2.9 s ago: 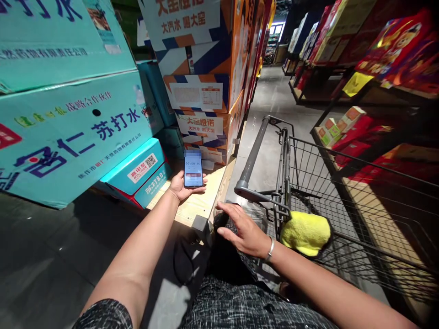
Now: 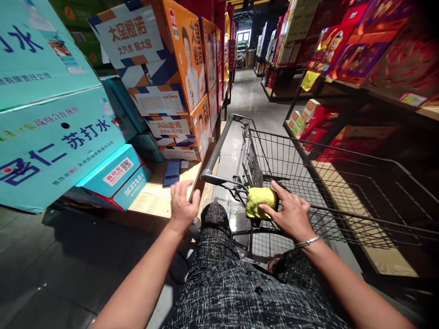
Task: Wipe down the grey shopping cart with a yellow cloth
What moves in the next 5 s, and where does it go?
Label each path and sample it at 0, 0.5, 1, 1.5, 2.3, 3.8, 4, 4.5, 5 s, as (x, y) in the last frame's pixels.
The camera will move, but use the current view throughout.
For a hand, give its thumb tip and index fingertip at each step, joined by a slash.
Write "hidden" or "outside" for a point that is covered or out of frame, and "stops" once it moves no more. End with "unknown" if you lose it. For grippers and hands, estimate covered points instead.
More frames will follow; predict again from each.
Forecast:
yellow cloth: (261, 203) (268, 197) (278, 224) (292, 219) (286, 232) (248, 168) (233, 168) (260, 186) (279, 191)
left hand: (199, 192)/(194, 181) (268, 219)/(255, 200) (273, 238)/(267, 202) (287, 239)/(278, 218) (289, 237)/(280, 218) (218, 152)/(223, 153) (228, 156)/(227, 150) (234, 170)/(229, 169) (237, 170)/(223, 171)
right hand: (262, 201)/(270, 184) (276, 203)/(274, 198) (292, 241)/(301, 240) (301, 220)/(300, 207) (300, 242)/(291, 201) (248, 177)/(243, 166) (231, 170)/(225, 161) (267, 192)/(251, 189) (285, 200)/(276, 195)

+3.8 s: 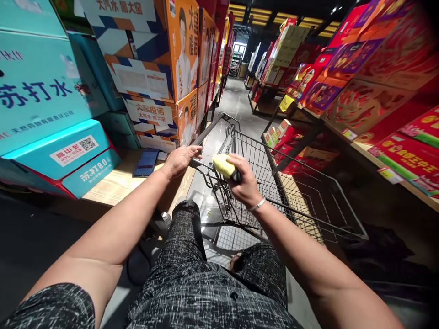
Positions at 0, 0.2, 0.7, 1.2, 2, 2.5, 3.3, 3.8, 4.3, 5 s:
yellow cloth: (224, 166) (210, 164) (233, 185) (248, 192) (237, 192) (321, 221) (267, 198) (237, 186) (247, 205) (320, 212)
left hand: (198, 146)/(204, 149) (208, 152)/(208, 147) (211, 167)/(207, 166) (214, 168)/(201, 168) (219, 175)/(214, 170) (222, 174)/(214, 170) (224, 173)/(216, 169) (225, 169)/(216, 169) (227, 172)/(233, 173) (237, 192)/(242, 180)
right hand: (224, 176)/(221, 164) (209, 166)/(204, 156) (238, 191)/(225, 187) (253, 200)/(246, 195) (238, 198)/(233, 188) (317, 225)/(321, 212) unknown

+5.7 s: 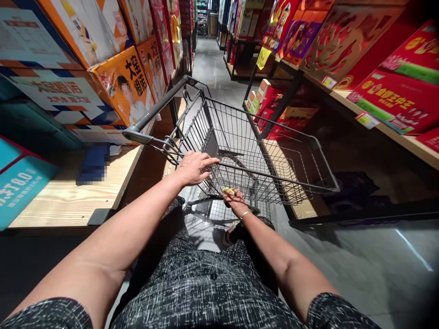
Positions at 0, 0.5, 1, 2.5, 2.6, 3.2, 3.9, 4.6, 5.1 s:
yellow cloth: (238, 171) (248, 172) (240, 187) (251, 161) (272, 172) (248, 182) (263, 184) (241, 197) (240, 210)
grey wire shopping cart: (240, 154) (240, 153) (240, 150) (231, 135) (230, 135) (235, 142) (230, 143) (229, 145) (223, 147)
left hand: (210, 172)/(218, 161) (209, 158)/(212, 155) (208, 152)/(209, 152) (231, 157)/(238, 151) (230, 155)/(236, 151) (238, 164)/(248, 156) (225, 161)/(233, 157) (227, 164)/(228, 161) (228, 185)/(240, 176)

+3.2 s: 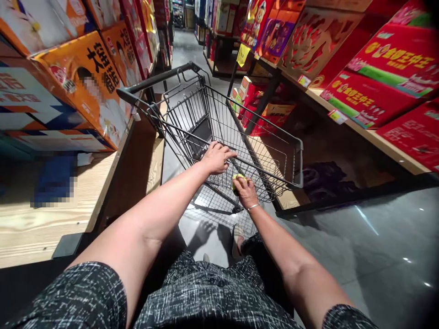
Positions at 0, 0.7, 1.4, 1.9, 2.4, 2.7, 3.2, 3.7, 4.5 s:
yellow cloth: (237, 181) (254, 184) (233, 197) (232, 209) (231, 190) (247, 209) (225, 208) (203, 216) (235, 186)
grey wire shopping cart: (223, 142) (218, 143) (217, 146) (212, 148) (208, 150) (208, 148) (207, 148) (205, 149) (201, 148)
left hand: (227, 165)/(236, 156) (215, 163)/(222, 157) (217, 165)/(217, 162) (220, 188)/(231, 177) (207, 179)/(221, 174) (204, 179)/(217, 175) (202, 179)/(202, 172) (196, 184)/(197, 184) (188, 197)/(184, 194)
right hand: (238, 188)/(231, 180) (249, 192)/(244, 183) (233, 206)/(223, 196) (226, 220)/(220, 215) (235, 201)/(221, 189) (249, 222)/(234, 216) (220, 219)/(209, 214) (200, 228)/(193, 227) (238, 192)/(229, 181)

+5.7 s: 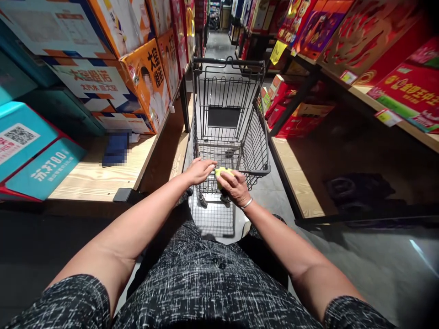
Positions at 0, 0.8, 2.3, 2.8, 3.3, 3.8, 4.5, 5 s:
yellow cloth: (223, 175) (236, 168) (260, 162) (231, 184) (240, 182) (227, 193) (269, 148) (226, 184)
grey wire shopping cart: (225, 133) (224, 130) (224, 129) (228, 130) (231, 132) (241, 135) (246, 138) (247, 140)
left hand: (213, 166)/(216, 167) (208, 164)/(208, 166) (223, 173)/(223, 164) (211, 167)/(215, 164) (207, 164)/(210, 163) (201, 163)/(201, 164) (225, 184)/(222, 184) (217, 178)/(217, 186)
right hand: (223, 183)/(217, 178) (233, 177)/(227, 169) (262, 172)/(261, 157) (231, 191)/(224, 185) (239, 188)/(234, 182) (229, 200)/(221, 197) (271, 158)/(266, 146) (224, 191)/(222, 185)

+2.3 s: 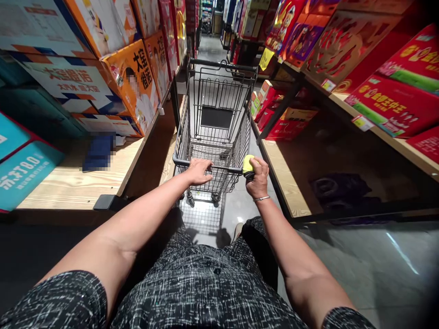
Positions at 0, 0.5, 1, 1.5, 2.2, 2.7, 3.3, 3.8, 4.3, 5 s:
yellow cloth: (248, 165) (221, 187) (229, 185) (217, 197) (258, 152) (216, 187) (207, 201) (210, 179) (205, 193) (211, 193)
grey wire shopping cart: (213, 133) (218, 133) (220, 136) (230, 138) (234, 142) (236, 144) (237, 146) (241, 146) (246, 148) (248, 150)
left hand: (212, 177)/(213, 168) (200, 171)/(204, 167) (197, 167)/(199, 166) (190, 166)/(190, 168) (214, 188)/(212, 188) (206, 182)/(206, 190) (210, 182)/(202, 188) (200, 170)/(191, 177) (197, 164)/(188, 171) (204, 167)/(194, 174)
right hand: (250, 175)/(249, 161) (222, 194)/(215, 188) (229, 191)/(223, 185) (219, 203)/(211, 201) (259, 161)/(255, 149) (213, 195)/(211, 189) (209, 208)/(202, 207) (210, 186)/(204, 181) (205, 200)/(198, 199) (210, 198)/(204, 197)

